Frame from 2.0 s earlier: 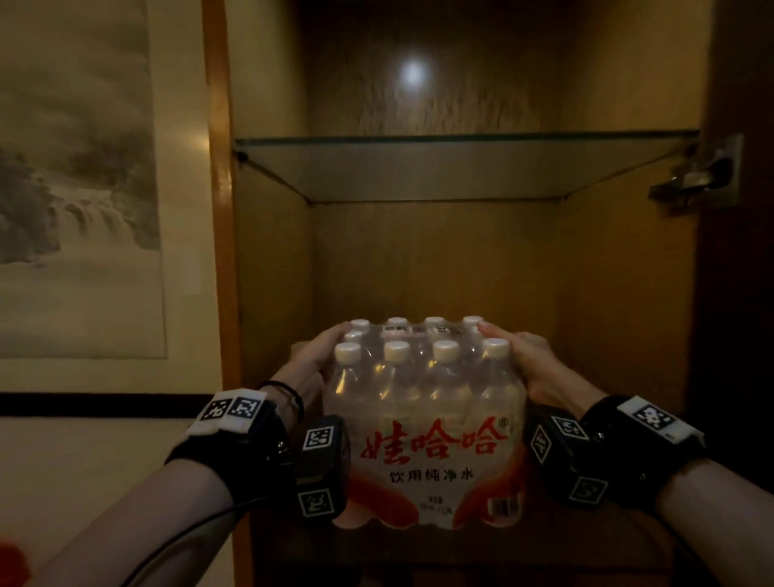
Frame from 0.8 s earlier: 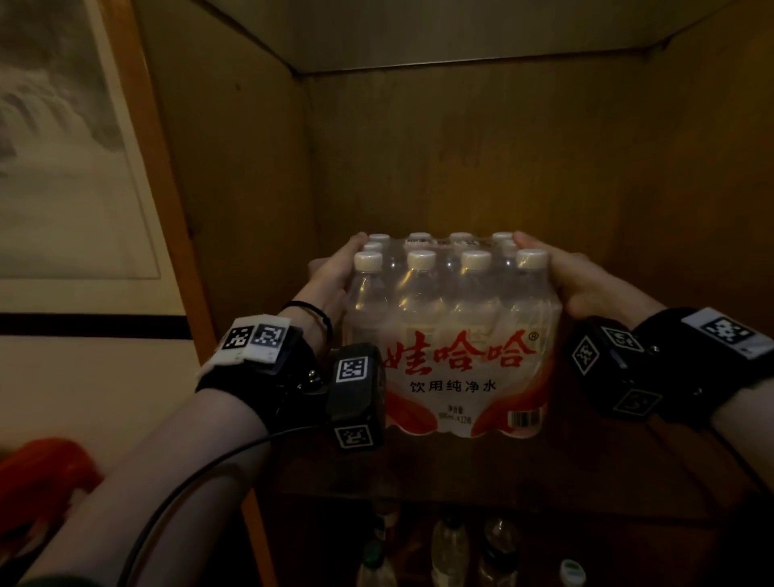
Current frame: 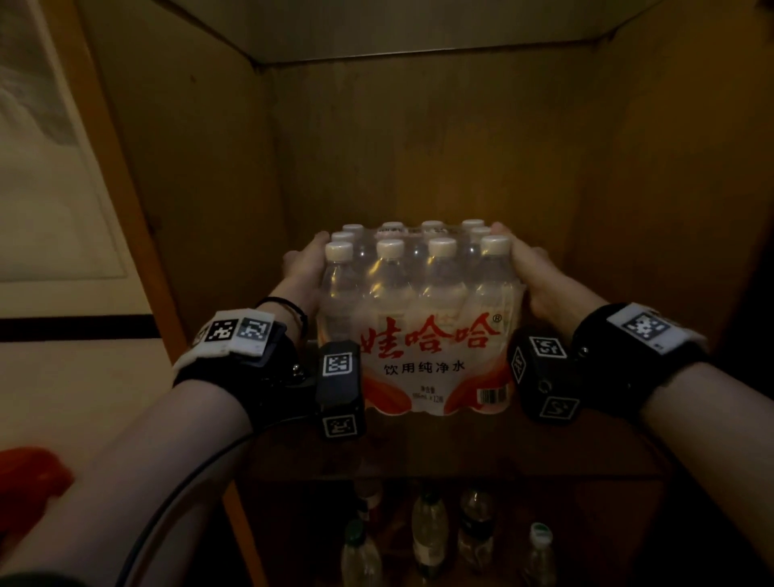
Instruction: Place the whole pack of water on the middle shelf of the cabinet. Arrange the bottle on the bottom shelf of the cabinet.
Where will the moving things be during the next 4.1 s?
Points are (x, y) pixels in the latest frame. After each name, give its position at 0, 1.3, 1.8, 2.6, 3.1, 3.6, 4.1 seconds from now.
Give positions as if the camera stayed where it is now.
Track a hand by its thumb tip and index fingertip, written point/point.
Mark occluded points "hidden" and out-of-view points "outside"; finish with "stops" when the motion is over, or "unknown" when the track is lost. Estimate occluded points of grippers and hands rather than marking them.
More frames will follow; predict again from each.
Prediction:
shrink-wrapped pack of water bottles: (421, 321) (424, 365) stops
green-capped clear bottle: (359, 557) (359, 557) (359, 557) outside (346, 572) outside (316, 583)
red-capped clear bottle: (368, 500) (368, 500) (368, 500) (368, 500) (368, 500) (357, 491) (337, 512)
left hand: (336, 235)/(317, 254) outside outside (366, 559)/(370, 521) (346, 535)/(348, 505) (323, 544)/(336, 524) (321, 542)/(321, 516)
right hand: (491, 227)/(482, 251) outside outside outside (377, 523)/(377, 511) (351, 462)/(365, 450) (323, 498)/(331, 478)

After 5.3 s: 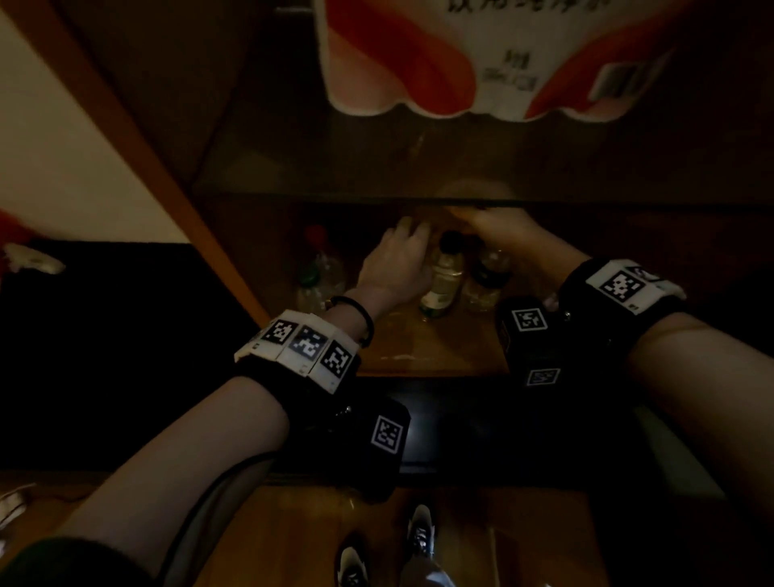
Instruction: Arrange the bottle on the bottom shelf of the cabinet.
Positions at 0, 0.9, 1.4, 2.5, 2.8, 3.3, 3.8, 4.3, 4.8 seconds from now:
green-capped bottle with white label: (443, 278) (425, 284) (374, 311) (363, 309) stops
blue-capped bottle with dark label: (487, 277) (462, 271) (397, 265) (367, 244) (370, 244) (366, 242) stops
small white-capped bottle: (556, 297) (556, 297) (556, 297) (556, 297) (556, 297) (547, 304) (538, 311) (459, 313) (399, 317)
left hand: (428, 265)/(429, 227) (423, 275)/(419, 256) (374, 292)/(381, 269) (368, 283)/(363, 254) stops
right hand: (451, 206)/(441, 205) (450, 237)/(457, 227) (380, 248)/(380, 230) (356, 237)/(351, 223) (356, 242)/(357, 226) (519, 240)/(517, 223) (541, 297)/(550, 280) (464, 294)/(465, 279) (392, 303)/(395, 283)

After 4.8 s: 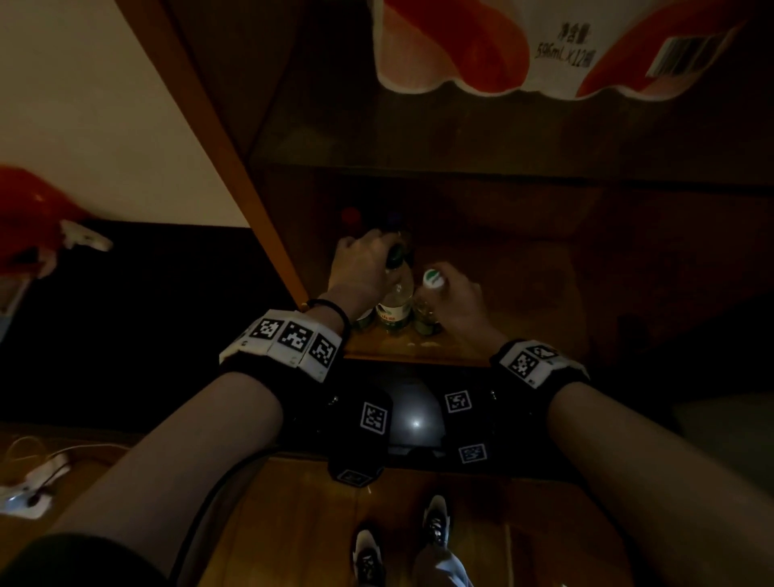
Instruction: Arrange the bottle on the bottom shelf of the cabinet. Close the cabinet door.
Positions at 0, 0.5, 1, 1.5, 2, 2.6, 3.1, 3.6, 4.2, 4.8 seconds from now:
green-capped bottle with white label: (394, 294) (395, 310) (392, 298) (392, 298) (392, 298) (392, 298) (392, 298) (392, 298) hidden hidden
wood-framed glass cabinet door: (726, 399) (726, 399) (726, 399) (726, 399) outside outside outside outside (711, 127) (646, 24)
left hand: (399, 266)/(399, 238) (402, 278)/(409, 255) (458, 398)/(470, 400) outside unknown
right hand: (423, 288)/(426, 269) (450, 331)/(460, 306) (458, 462)/(449, 455) outside unknown

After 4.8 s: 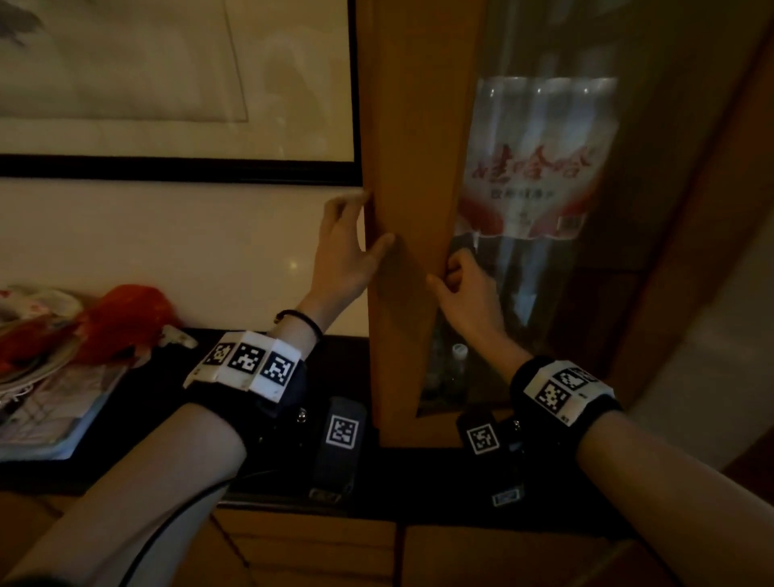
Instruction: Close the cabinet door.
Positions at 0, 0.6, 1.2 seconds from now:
wood-framed glass cabinet door: (550, 212) (531, 250) (546, 247)

